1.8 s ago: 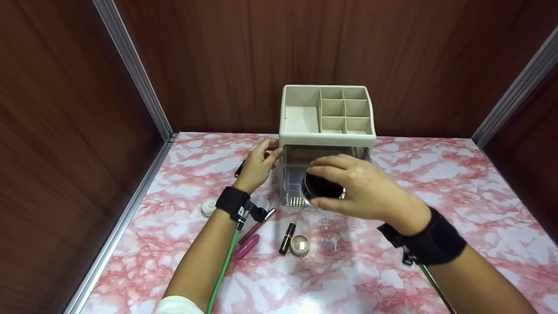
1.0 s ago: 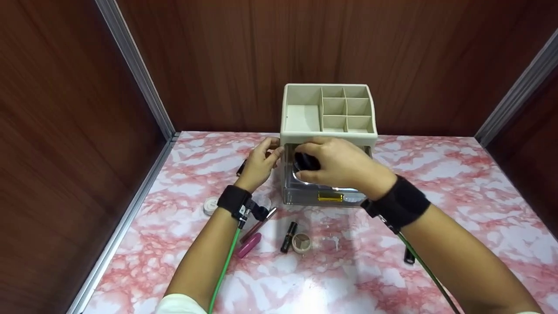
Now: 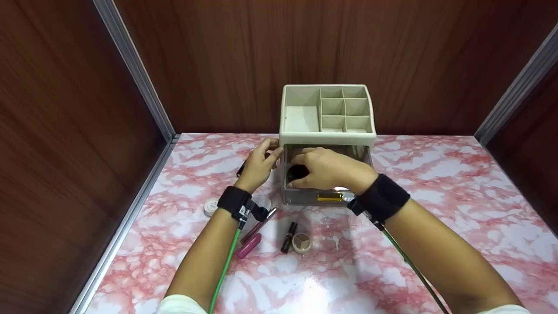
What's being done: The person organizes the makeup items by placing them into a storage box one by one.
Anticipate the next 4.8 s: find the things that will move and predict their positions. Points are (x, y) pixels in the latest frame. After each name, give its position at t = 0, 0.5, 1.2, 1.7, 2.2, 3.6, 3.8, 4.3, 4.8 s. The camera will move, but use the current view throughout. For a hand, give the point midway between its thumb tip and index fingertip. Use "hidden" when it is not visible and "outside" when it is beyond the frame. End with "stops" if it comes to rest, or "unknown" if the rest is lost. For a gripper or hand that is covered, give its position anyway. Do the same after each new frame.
left hand: (288, 143) (288, 143) (288, 143) (288, 144) (287, 146) (285, 195) (286, 197) (287, 199) (291, 192)
right hand: (295, 173) (293, 174) (295, 171) (298, 171) (330, 165) (385, 187) (380, 198) (377, 203) (377, 190)

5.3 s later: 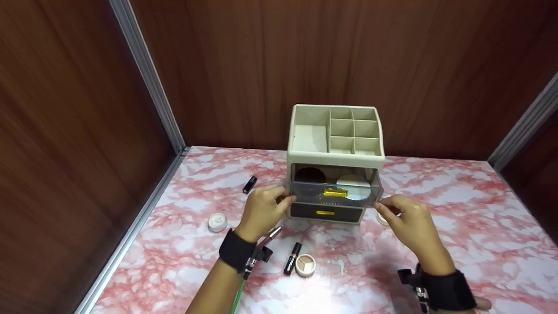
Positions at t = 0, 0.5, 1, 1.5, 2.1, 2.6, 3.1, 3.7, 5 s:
clear drawer with gold handle: (335, 186) (335, 181) (334, 177) stops
clear drawer with gold handle: hidden (329, 196) (329, 196) (329, 196) (329, 196) (329, 196) (329, 195) (330, 196) (332, 213)
left hand: (297, 197) (298, 189) (298, 181) (297, 179) (297, 180) (290, 170) stops
right hand: (381, 203) (379, 195) (377, 188) (376, 184) (376, 186) (352, 195) (338, 195) (338, 195) (342, 229)

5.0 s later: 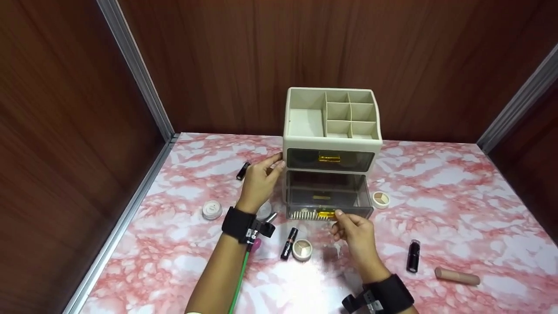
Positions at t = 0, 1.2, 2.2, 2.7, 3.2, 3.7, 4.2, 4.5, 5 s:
left hand: (288, 155) (288, 155) (288, 155) (288, 156) (288, 157) (288, 156) (286, 159) (277, 169) (246, 181)
right hand: (339, 214) (337, 226) (369, 219) (394, 199) (392, 173) (372, 172) (368, 175) stops

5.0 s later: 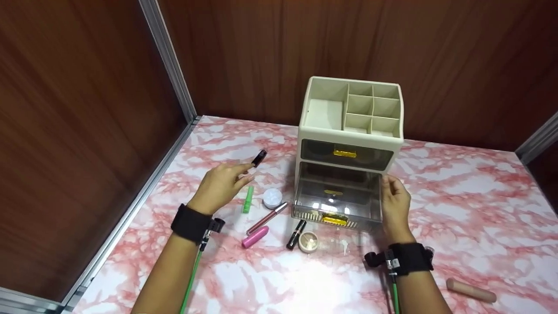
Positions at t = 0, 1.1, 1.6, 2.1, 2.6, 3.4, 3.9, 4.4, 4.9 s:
small round jar with bluish-white lid: (272, 198) (272, 198) (274, 197) (275, 196) (279, 176) (319, 183) (317, 192) stops
left hand: (258, 168) (239, 189) (276, 191) (283, 196) (286, 174) (328, 182) (326, 193) (325, 196) (322, 199)

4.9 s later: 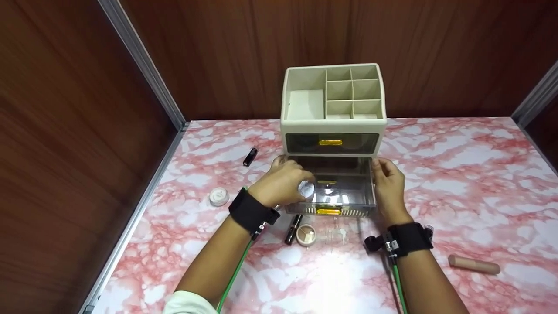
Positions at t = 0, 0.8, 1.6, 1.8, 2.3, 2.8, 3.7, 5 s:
small round powder jar with clear printed lid: (219, 196) (219, 196) (219, 196) (219, 196) (219, 196) (219, 196) hidden (232, 185)
left hand: (314, 190) (319, 191) (318, 191) (317, 192) (313, 182) (299, 171) (241, 180) (245, 180)

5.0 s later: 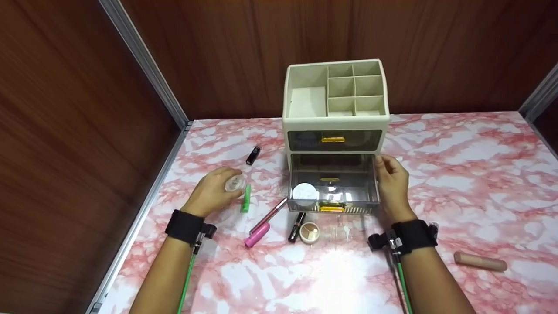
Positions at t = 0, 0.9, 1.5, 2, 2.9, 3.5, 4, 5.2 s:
small round powder jar with clear printed lid: (235, 183) (286, 168) (318, 176) (327, 180) (332, 186) (333, 191) stops
left hand: (248, 178) (299, 164) (330, 172) (340, 177) (348, 189) (342, 187) (339, 185) (334, 192)

